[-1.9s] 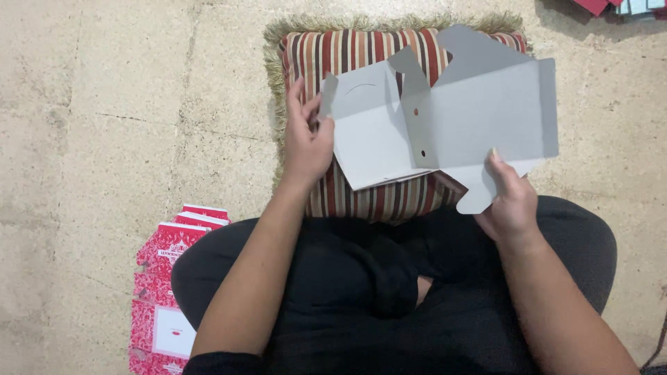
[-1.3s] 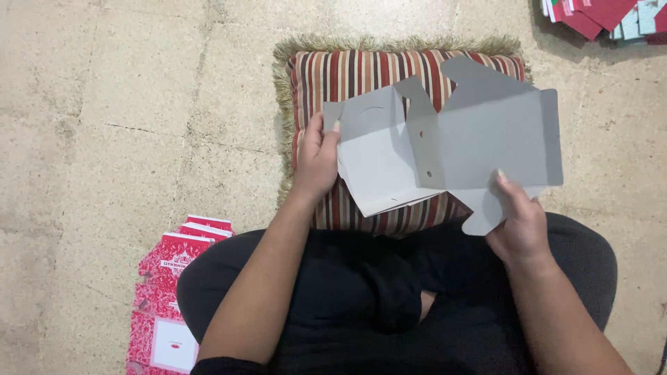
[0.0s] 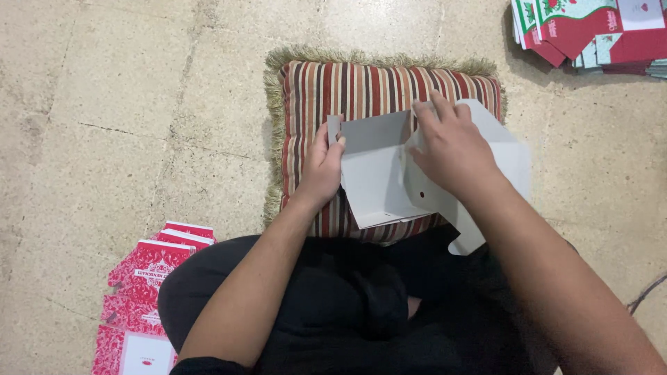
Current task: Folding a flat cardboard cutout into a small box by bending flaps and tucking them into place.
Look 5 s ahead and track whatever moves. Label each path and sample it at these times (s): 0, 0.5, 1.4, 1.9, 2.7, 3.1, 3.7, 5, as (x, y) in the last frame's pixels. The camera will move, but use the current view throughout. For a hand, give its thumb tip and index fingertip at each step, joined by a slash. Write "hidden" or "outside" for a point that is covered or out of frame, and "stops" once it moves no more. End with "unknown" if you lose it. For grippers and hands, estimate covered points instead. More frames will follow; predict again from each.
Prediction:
left hand: (344, 148)/(350, 124) (340, 130)/(344, 114) (341, 130)/(349, 118) (355, 142)/(361, 134) (355, 137)/(364, 143) (352, 138)/(360, 142) (353, 157)/(362, 144) (349, 150)/(359, 138)
right hand: (418, 149)/(418, 105) (396, 145)/(389, 131) (377, 181)/(370, 167) (384, 159)/(381, 152) (379, 150)/(376, 143) (378, 146)/(378, 139) (379, 157)/(369, 143) (380, 149)/(372, 141)

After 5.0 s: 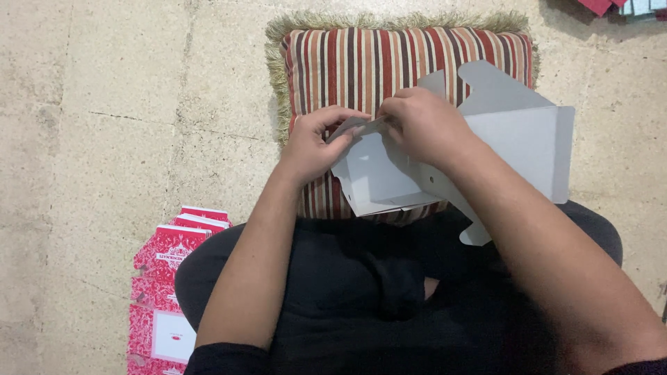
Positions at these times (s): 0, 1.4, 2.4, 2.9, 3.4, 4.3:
pink patterned cardboard box with gray interior: (431, 158) (435, 169) (435, 170) (435, 169) (437, 174) (433, 163)
left hand: (356, 128)/(367, 114) (369, 141)/(372, 132) (366, 144)/(380, 134) (369, 131)/(387, 123) (377, 144)/(399, 142) (370, 130)/(386, 127)
right hand: (392, 125)/(382, 117) (428, 101)/(440, 72) (410, 120)/(419, 120) (420, 121)/(417, 115) (416, 127)/(413, 123) (411, 128)/(402, 123)

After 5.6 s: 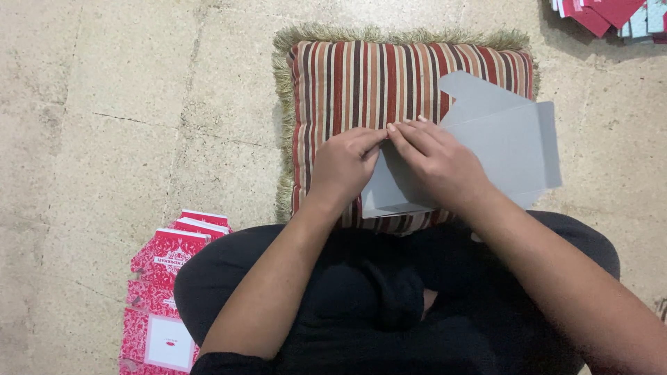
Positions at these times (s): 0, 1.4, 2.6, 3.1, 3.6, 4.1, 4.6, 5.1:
pink patterned cardboard box with gray interior: (432, 161) (439, 137) (408, 157) (399, 161) (395, 162) (408, 156) (430, 145) (418, 153)
left hand: (376, 141)/(390, 133) (375, 129)/(382, 119) (317, 92)/(349, 93) (368, 120)/(353, 90) (369, 124)/(355, 82) (375, 128)/(371, 90) (379, 125)/(383, 111) (379, 118)/(378, 110)
right hand: (405, 149)/(389, 130) (579, 197)/(541, 215) (469, 187)/(457, 173) (417, 207)/(414, 187) (407, 214)/(411, 188) (442, 197)/(444, 174) (517, 127)/(505, 127) (487, 107)/(486, 126)

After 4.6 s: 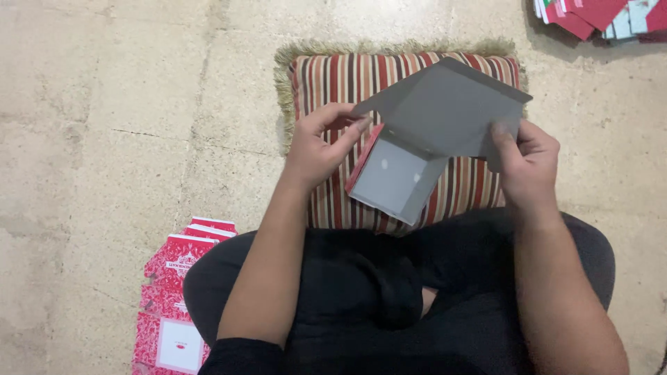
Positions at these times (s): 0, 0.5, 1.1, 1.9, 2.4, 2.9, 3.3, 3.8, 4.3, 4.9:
pink patterned cardboard box with gray interior: (415, 144) (406, 152) (401, 164) (391, 148) (394, 151) (400, 156) (407, 159) (405, 162) (396, 151) (396, 144)
left hand: (365, 125)/(368, 113) (367, 121)/(367, 114) (369, 109)/(377, 121) (335, 99)/(353, 105) (344, 115)/(362, 122) (362, 107)/(372, 136) (371, 105)/(387, 137) (366, 108)/(379, 134) (353, 101)/(368, 126) (347, 84)/(367, 107)
right hand: (497, 124)/(487, 126) (468, 108)/(469, 126) (453, 122)/(452, 116) (447, 122)/(459, 88) (421, 136)/(446, 129) (456, 102)/(442, 95) (448, 97)/(438, 117) (456, 94)/(443, 103) (423, 114)/(423, 115) (422, 122)/(424, 118)

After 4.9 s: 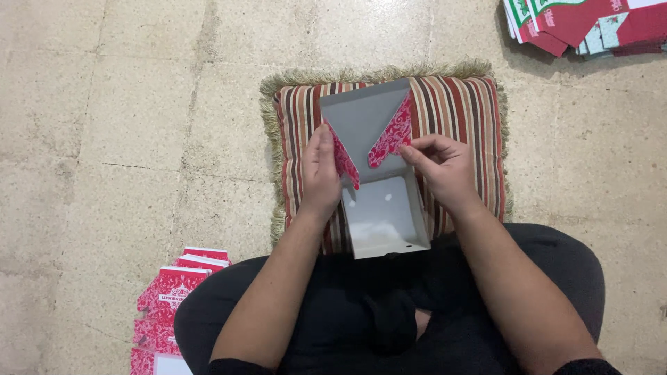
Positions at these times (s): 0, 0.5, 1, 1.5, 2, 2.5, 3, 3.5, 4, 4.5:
pink patterned cardboard box with gray interior: (376, 175) (377, 171) (382, 170) (374, 175) (384, 188) (380, 192) (381, 191) (393, 195) (388, 201) (388, 205)
left hand: (322, 125)/(344, 144) (350, 133)/(353, 131) (345, 137)/(353, 133) (376, 153)/(357, 134) (389, 163)/(377, 154) (376, 156)/(370, 142) (346, 150)/(366, 134) (373, 181)/(384, 161) (379, 171)/(380, 148) (384, 171)/(386, 162)
right hand: (403, 150)/(405, 146) (404, 142)/(407, 140) (409, 141)/(409, 145) (399, 149)/(408, 162) (422, 137)/(422, 148) (398, 157)/(406, 137) (430, 144)/(422, 111) (430, 146)/(425, 127) (418, 151)/(418, 145) (411, 169)/(409, 152)

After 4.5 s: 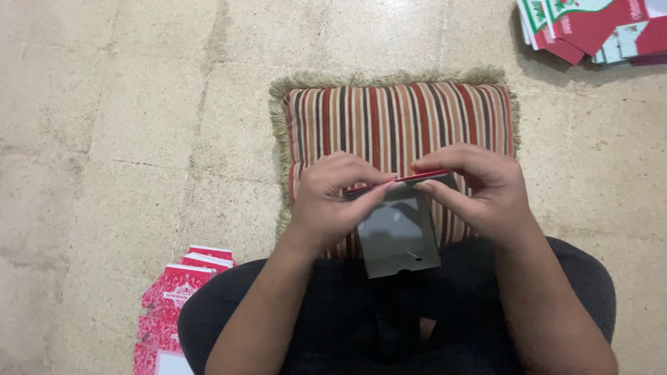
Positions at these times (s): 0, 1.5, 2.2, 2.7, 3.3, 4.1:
pink patterned cardboard box with gray interior: (397, 219) (379, 170) (357, 158) (354, 138) (378, 145) (399, 145)
left hand: (394, 184)/(396, 176) (321, 134)/(334, 124) (292, 122)/(303, 131) (305, 140)/(311, 121) (371, 175)/(355, 121) (385, 181)/(379, 143)
right hand: (421, 182)/(419, 165) (417, 161)/(412, 148) (415, 169)/(421, 138) (374, 208)/(385, 195) (388, 206)/(392, 188) (386, 187)/(401, 182)

